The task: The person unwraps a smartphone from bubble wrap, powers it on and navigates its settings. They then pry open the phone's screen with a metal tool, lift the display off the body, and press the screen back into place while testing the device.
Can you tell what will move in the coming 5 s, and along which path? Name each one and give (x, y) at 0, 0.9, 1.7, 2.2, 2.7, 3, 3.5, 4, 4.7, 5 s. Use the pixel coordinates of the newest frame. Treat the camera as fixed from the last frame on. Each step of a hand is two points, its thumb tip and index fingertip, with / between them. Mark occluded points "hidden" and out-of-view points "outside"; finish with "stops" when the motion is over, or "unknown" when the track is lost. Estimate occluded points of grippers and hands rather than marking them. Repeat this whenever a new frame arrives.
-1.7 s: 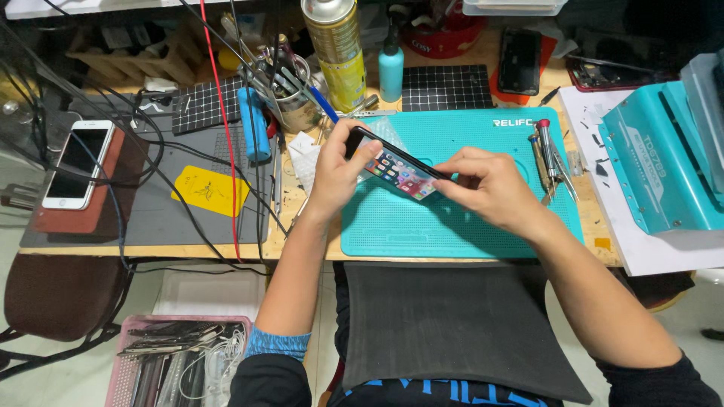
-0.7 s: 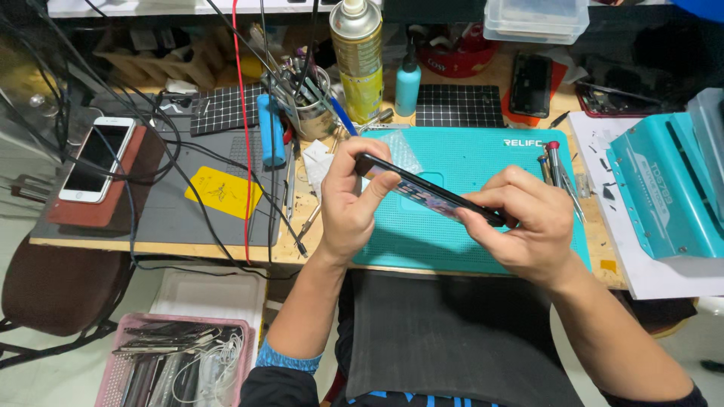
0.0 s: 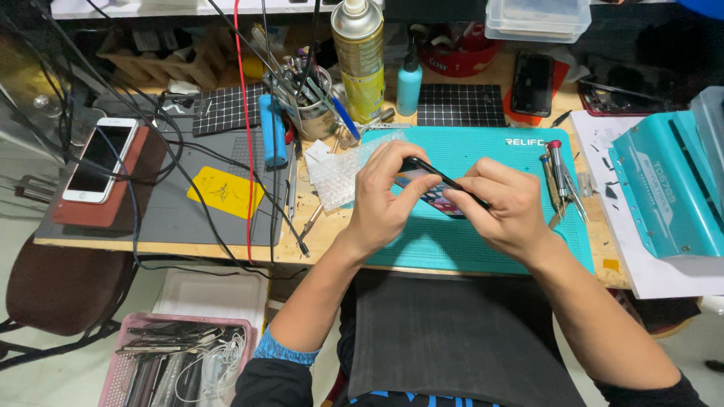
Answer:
black smartphone: (441, 190) (422, 171) (426, 180) (417, 173) (424, 175) (436, 180) (440, 153) (466, 150) (461, 184) (457, 182)
left hand: (436, 176)/(423, 160) (386, 152)/(376, 139) (420, 166)/(400, 144) (411, 155)/(395, 141) (412, 164)/(397, 143) (424, 168)/(414, 150) (394, 128)/(400, 119) (444, 144)/(435, 110) (450, 172)/(452, 162) (442, 167)/(444, 157)
right hand: (449, 192)/(453, 186) (470, 186)/(465, 175) (456, 188)/(454, 184) (442, 179)/(434, 170) (455, 188)/(448, 179) (446, 181)/(443, 172) (469, 159)/(468, 141) (492, 144)/(491, 127) (481, 179)/(477, 163) (473, 171)/(470, 157)

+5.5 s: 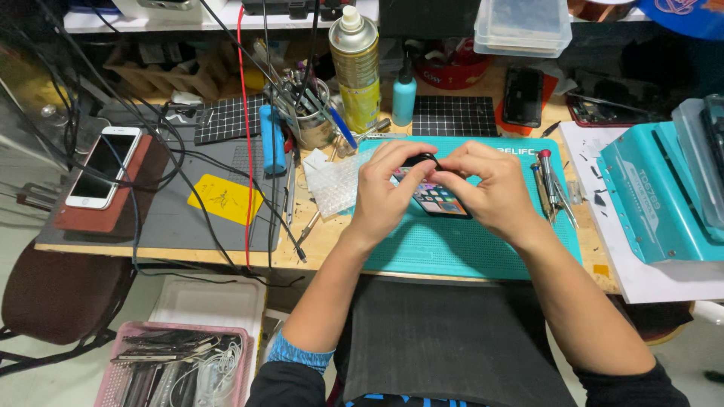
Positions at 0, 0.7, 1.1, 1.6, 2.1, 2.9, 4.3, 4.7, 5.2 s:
black smartphone: (433, 190) (432, 186) (432, 182) (431, 181) (427, 181) (416, 166) (427, 162) (426, 184) (433, 180)
left hand: (426, 168)/(428, 155) (427, 163)/(427, 146) (429, 159)/(427, 143) (428, 157)/(428, 140) (422, 157)/(422, 145) (403, 149)/(402, 116) (422, 151)/(438, 114) (418, 171)/(446, 157) (430, 158)/(437, 158)
right hand: (436, 177)/(435, 166) (435, 173)/(436, 163) (435, 168)/(437, 159) (435, 165)/(436, 155) (432, 167)/(433, 158) (441, 192)/(442, 151) (453, 152)/(461, 102) (451, 150)/(441, 153) (446, 152)/(443, 152)

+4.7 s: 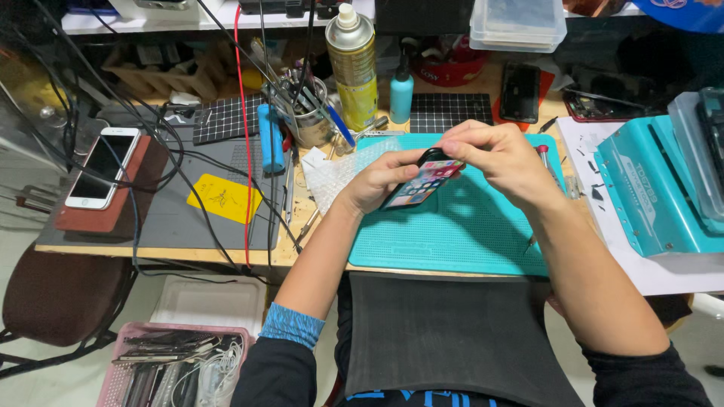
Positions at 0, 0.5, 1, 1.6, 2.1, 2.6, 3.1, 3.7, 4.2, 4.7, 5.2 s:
black smartphone: (424, 181) (432, 177) (423, 176) (427, 179) (443, 179) (458, 184) (465, 200) (457, 200) (451, 199) (454, 202) (457, 205)
left hand: (416, 168)/(445, 154) (429, 155)/(435, 155) (415, 154)/(422, 151) (427, 156)/(433, 147) (437, 167)/(452, 133) (443, 178)/(448, 166) (448, 196)/(448, 185) (437, 197)/(446, 186) (438, 192)/(446, 186) (436, 199)/(438, 192) (441, 203)/(438, 199)
right hand: (449, 147)/(439, 150) (444, 149)/(441, 149) (451, 159)/(442, 150) (454, 164)/(455, 158) (457, 160)/(455, 150) (486, 177)/(482, 169) (489, 200)/(491, 195) (466, 198)/(470, 192) (453, 195)/(459, 191) (463, 207)/(460, 199) (476, 211)/(477, 204)

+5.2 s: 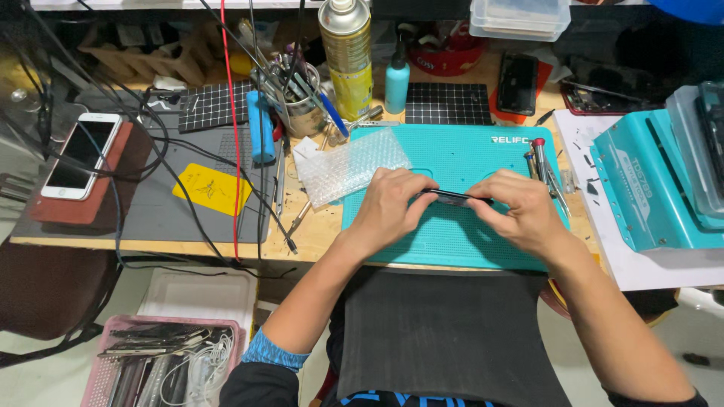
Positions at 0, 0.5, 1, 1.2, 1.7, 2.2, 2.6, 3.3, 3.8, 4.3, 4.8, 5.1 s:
black smartphone: (451, 198) (445, 196) (452, 197) (449, 179) (469, 168) (425, 153) (422, 149) (413, 163) (394, 161) (396, 153) (402, 160) (392, 158)
left hand: (435, 197)/(432, 192) (437, 195)/(432, 191) (431, 195)/(430, 190) (429, 179)/(427, 171) (437, 173)/(433, 158) (437, 181)/(418, 121) (444, 181)/(405, 85) (422, 188)/(403, 105) (384, 136)/(373, 107) (400, 158)/(380, 122) (376, 147)/(377, 126) (374, 145)/(383, 117)
right hand: (470, 205)/(471, 197) (450, 197)/(453, 192) (456, 210)/(459, 192) (471, 191)/(465, 160) (486, 175)/(490, 155) (462, 140)/(465, 99) (444, 145)/(439, 135) (425, 164)/(428, 163) (417, 194)/(421, 194) (409, 175)/(408, 158) (423, 168)/(419, 151) (412, 175)/(406, 158)

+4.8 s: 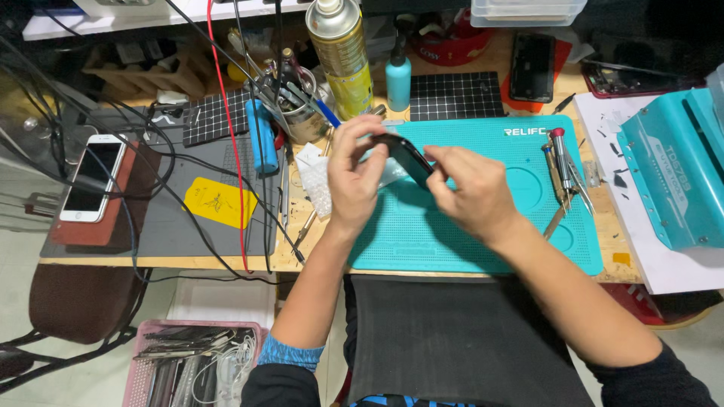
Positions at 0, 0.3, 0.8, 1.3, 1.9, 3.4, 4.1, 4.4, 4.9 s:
black smartphone: (409, 159) (399, 158) (416, 165) (421, 164) (411, 139) (438, 164) (443, 184) (441, 188) (442, 199)
left hand: (383, 147)/(382, 125) (380, 145)/(388, 116) (426, 159)/(416, 116) (433, 160)/(409, 114) (424, 141)/(405, 114) (410, 179)/(380, 157) (402, 222)/(370, 199) (400, 231)/(367, 206) (398, 257)/(360, 227)
right hand: (433, 166)/(427, 149) (421, 174)/(414, 157) (422, 173)/(418, 132) (430, 173)/(420, 116) (424, 162)/(423, 118) (459, 200)/(449, 130) (463, 229)/(461, 149) (461, 232)/(459, 154) (461, 243)/(466, 161)

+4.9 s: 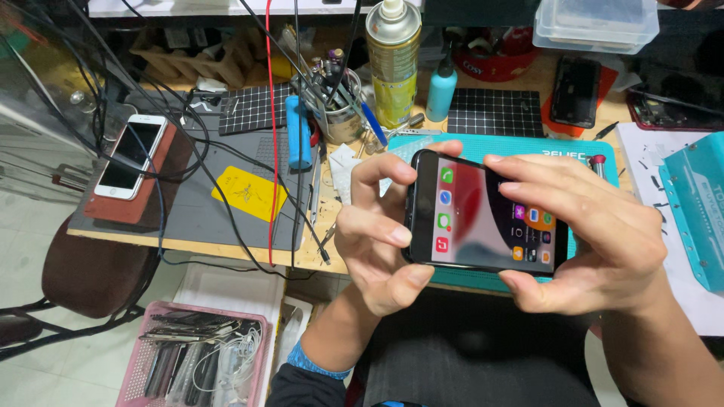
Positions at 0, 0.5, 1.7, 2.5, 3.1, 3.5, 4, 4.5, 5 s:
black smartphone: (484, 215) (472, 199) (526, 177) (450, 179) (455, 190) (462, 181) (467, 189) (476, 212) (467, 190)
metal tweezers: hidden hidden (592, 175) (526, 163) (539, 216) (566, 245) (596, 276) (614, 259) (577, 268)
left hand: (433, 267)/(399, 233) (454, 246)/(425, 217) (538, 153)/(533, 133) (441, 152)/(428, 136) (435, 176)/(424, 160) (417, 174)/(407, 151) (430, 190)/(412, 168) (421, 170)/(416, 156) (431, 209)/(411, 189)
right hand: (495, 261)/(513, 179) (491, 245)/(498, 161) (586, 188)/(593, 162) (488, 169)/(476, 155) (487, 206)/(498, 199) (500, 223)/(520, 221) (510, 233)/(534, 235) (519, 229)/(545, 229) (496, 239)/(516, 237)

